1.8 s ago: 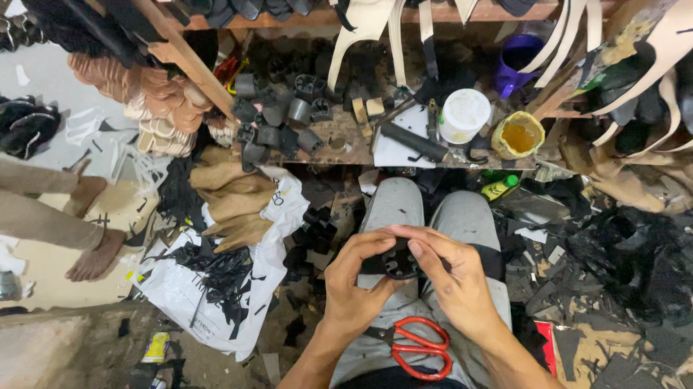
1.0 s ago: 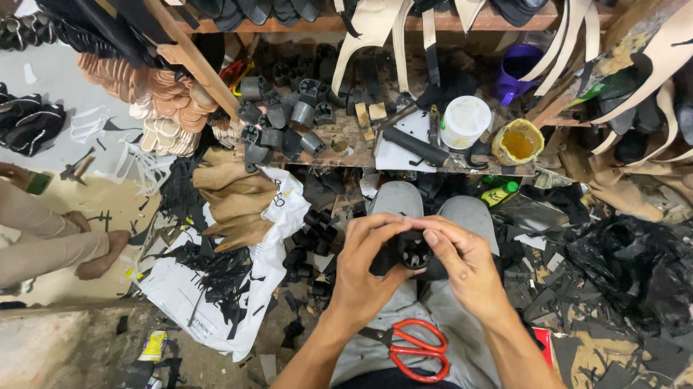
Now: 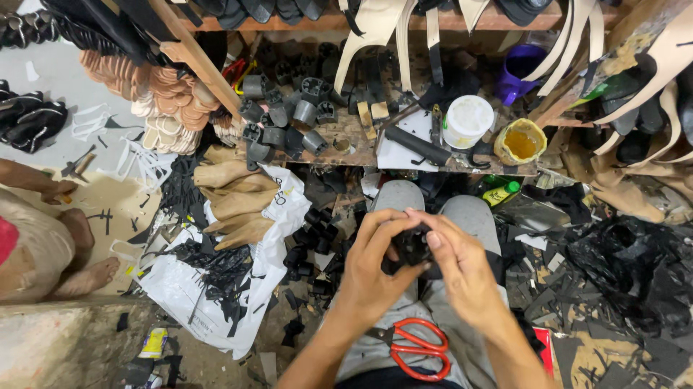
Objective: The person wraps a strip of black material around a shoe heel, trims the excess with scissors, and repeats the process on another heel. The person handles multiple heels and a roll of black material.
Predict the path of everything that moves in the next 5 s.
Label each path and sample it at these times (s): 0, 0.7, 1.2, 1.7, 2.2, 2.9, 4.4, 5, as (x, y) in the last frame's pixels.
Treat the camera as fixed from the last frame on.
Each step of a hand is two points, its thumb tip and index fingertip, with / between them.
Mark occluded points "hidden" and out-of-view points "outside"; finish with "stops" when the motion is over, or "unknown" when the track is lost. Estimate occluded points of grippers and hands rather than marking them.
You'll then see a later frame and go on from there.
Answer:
black fabric-covered shoe heel: (413, 245) (411, 238) (403, 228) (413, 238) (415, 250) (424, 230) (412, 230) (405, 226)
left hand: (423, 267)/(414, 222) (427, 255)/(405, 220) (376, 232)/(394, 202) (384, 235)/(406, 204) (388, 242)/(414, 216) (412, 240)/(409, 201) (408, 250)/(404, 212) (400, 234)/(399, 218)
right hand: (430, 233)/(408, 214) (430, 239)/(416, 210) (437, 240)/(423, 213) (440, 234)/(419, 214) (437, 234)/(412, 225) (446, 228)/(431, 209) (422, 232)/(413, 206) (415, 231)/(416, 214)

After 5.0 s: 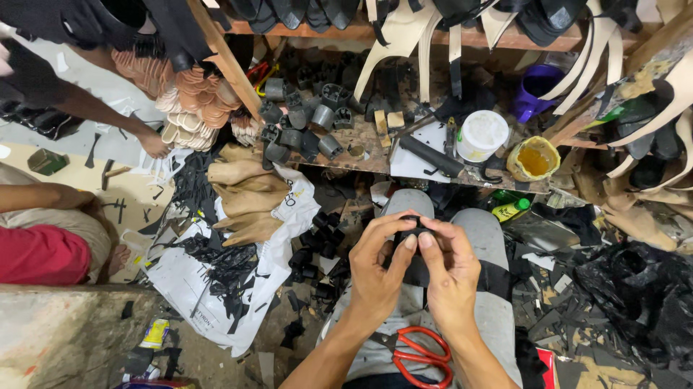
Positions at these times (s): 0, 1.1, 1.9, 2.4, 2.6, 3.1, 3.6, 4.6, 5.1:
black fabric-covered shoe heel: (415, 233) (426, 240) (428, 253) (428, 254) (421, 258) (426, 237) (302, 227) hidden hidden
strip of black material: (418, 272) (418, 272) (418, 272) (418, 272) (418, 272) (418, 272) (418, 272) (407, 257) (455, 242)
left hand: (410, 240)/(410, 224) (426, 262)/(421, 219) (424, 270)/(421, 231) (409, 273)/(422, 233) (412, 276)/(426, 238) (420, 235)/(415, 226) (316, 211)/(287, 196) (372, 233)/(377, 241) (364, 247)/(365, 222)
right hand: (424, 239)/(426, 222) (432, 246)/(430, 213) (428, 249)/(420, 227) (431, 255)/(422, 230) (435, 243)/(428, 235) (435, 243)/(429, 214) (442, 239)/(432, 225) (420, 253)/(422, 254) (478, 233)/(477, 228)

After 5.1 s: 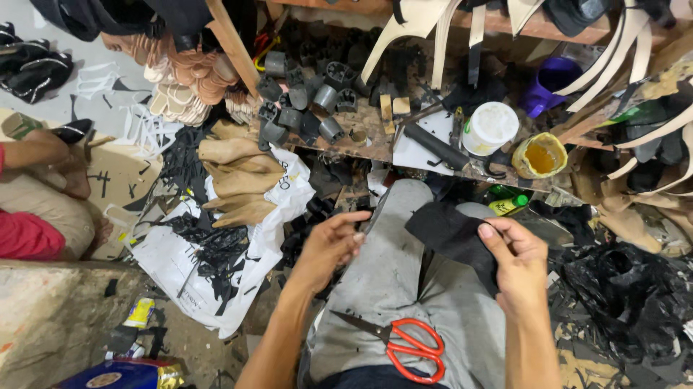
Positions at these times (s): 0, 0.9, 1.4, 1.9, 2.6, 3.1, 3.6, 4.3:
gray plastic block heel: (330, 130) (330, 130) (330, 130) (333, 130) (366, 168) (410, 209) (422, 229) (408, 235)
strip of black material: (459, 238) (460, 246) (431, 243) (461, 236) (494, 228) (476, 223) (486, 247) (472, 248)
left hand: (362, 237)/(365, 212) (396, 222)/(399, 203) (411, 216)/(408, 215) (355, 132)/(330, 104) (365, 155)/(351, 137) (399, 222)/(405, 195) (405, 234)/(411, 210) (407, 252)/(404, 209)
right hand: (480, 229)/(479, 224) (477, 234)/(476, 229) (427, 267)/(383, 241) (450, 227)/(446, 212) (501, 213)/(496, 204) (476, 221)/(475, 219) (482, 246)/(492, 221) (459, 247)/(473, 226)

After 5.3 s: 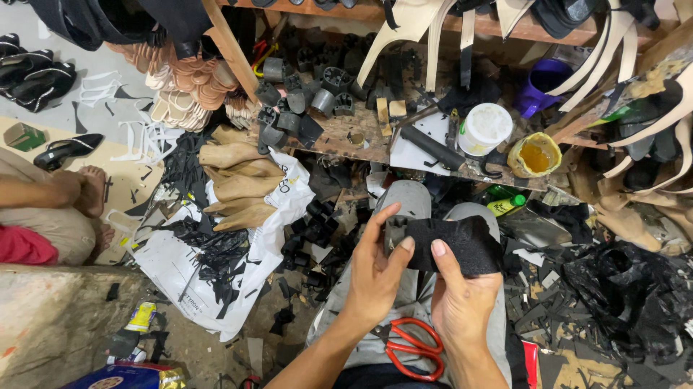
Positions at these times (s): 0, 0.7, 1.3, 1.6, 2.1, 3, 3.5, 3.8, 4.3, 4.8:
gray plastic block heel: (398, 234) (401, 234) (410, 245) (409, 241) (384, 203) (366, 218) (386, 218) (395, 235) (399, 241) (406, 243)
strip of black material: (455, 245) (451, 246) (460, 250) (465, 255) (454, 263) (406, 258) (429, 248) (431, 260) (433, 259) (437, 263)
left hand: (410, 242)/(399, 207) (410, 238)/(403, 207) (410, 253)/(417, 225) (426, 261)/(417, 223) (395, 221)/(368, 181) (388, 243)/(341, 206) (396, 236)/(370, 186) (399, 247)/(398, 209) (397, 242)/(409, 216) (418, 261)/(411, 214)
right hand: (435, 245)/(448, 234) (457, 243)/(468, 230) (449, 242)/(461, 240) (446, 250)/(461, 236) (412, 293)/(416, 260) (395, 277)/(405, 265) (434, 242)/(434, 233) (441, 245)/(443, 247) (445, 240)/(445, 244) (443, 250)/(446, 252)

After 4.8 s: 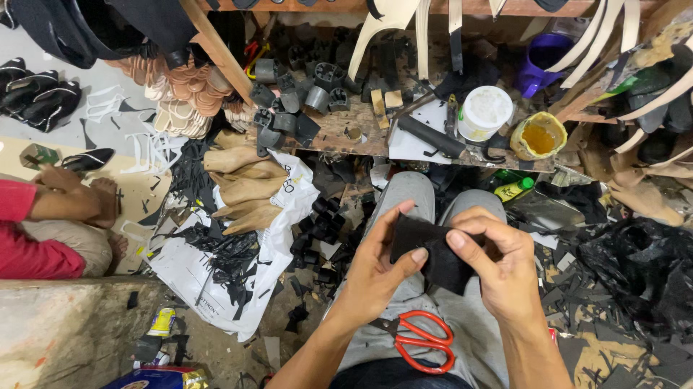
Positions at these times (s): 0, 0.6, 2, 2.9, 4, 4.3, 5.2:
gray plastic block heel: (406, 238) (411, 245) (401, 242) (413, 242) (415, 249) (408, 251) (406, 241)
strip of black material: (440, 255) (441, 261) (440, 259) (444, 252) (447, 273) (440, 277) (448, 272)
left hand: (420, 255)/(410, 207) (430, 268)/(413, 205) (410, 251)/(409, 219) (398, 238)/(417, 242) (422, 276)/(427, 230) (422, 270)/(430, 229) (425, 270)/(407, 222)
right hand: (445, 242)/(448, 244) (432, 242)/(437, 234) (442, 253)/(448, 253) (436, 228)/(442, 234) (447, 250)/(451, 242) (426, 246)/(427, 238) (483, 275)/(465, 232)

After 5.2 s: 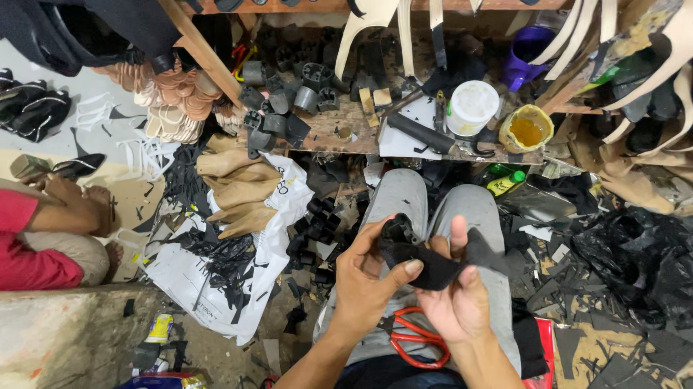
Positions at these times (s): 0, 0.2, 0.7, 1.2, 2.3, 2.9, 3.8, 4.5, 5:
gray plastic block heel: (397, 237) (391, 236) (397, 249) (396, 239) (399, 253) (399, 239) (396, 243) (393, 238) (392, 228)
strip of black material: (440, 266) (433, 263) (464, 269) (443, 248) (458, 264) (465, 278) (455, 269) (435, 236) (438, 235)
left hand: (416, 265)/(397, 217) (408, 263)/(391, 218) (406, 281)/(403, 231) (403, 272)/(397, 219) (403, 273)/(407, 226) (417, 267)/(384, 201) (398, 250)/(388, 204) (377, 235)/(388, 198) (398, 245)/(389, 200)
right hand: (474, 268)/(456, 226) (459, 274)/(452, 242) (465, 256)/(484, 252) (450, 244)/(446, 224) (422, 252)/(425, 247) (423, 262)/(425, 245) (414, 250)/(419, 247) (465, 226)/(436, 217) (465, 232)/(446, 214)

